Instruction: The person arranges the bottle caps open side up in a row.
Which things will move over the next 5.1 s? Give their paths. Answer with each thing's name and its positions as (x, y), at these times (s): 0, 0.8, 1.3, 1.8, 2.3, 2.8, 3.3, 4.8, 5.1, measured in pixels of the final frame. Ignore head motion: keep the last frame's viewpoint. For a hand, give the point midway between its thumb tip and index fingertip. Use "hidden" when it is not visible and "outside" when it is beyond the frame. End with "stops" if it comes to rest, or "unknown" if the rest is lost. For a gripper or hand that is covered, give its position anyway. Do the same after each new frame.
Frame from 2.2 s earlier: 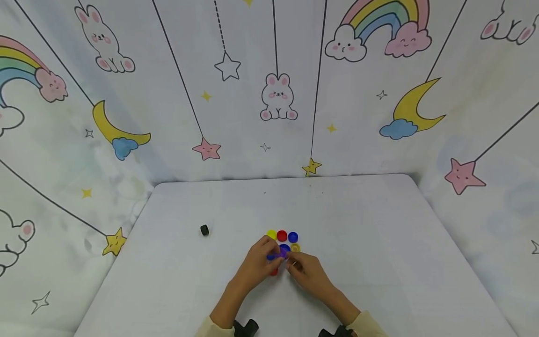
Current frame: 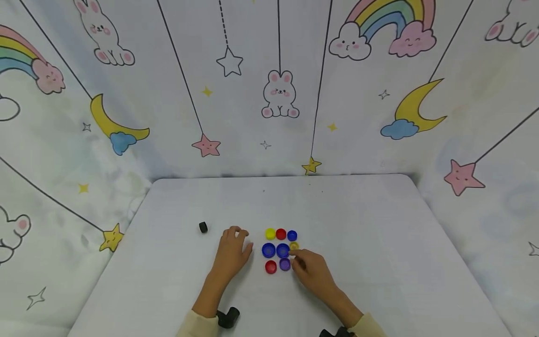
black bottle cap: (203, 227) (210, 226) (214, 226) (228, 228) (250, 236) (270, 249) (282, 255) (296, 255) (296, 255)
left hand: (251, 241) (204, 229) (218, 228) (234, 230) (255, 238) (275, 252) (286, 258) (298, 262) (299, 261)

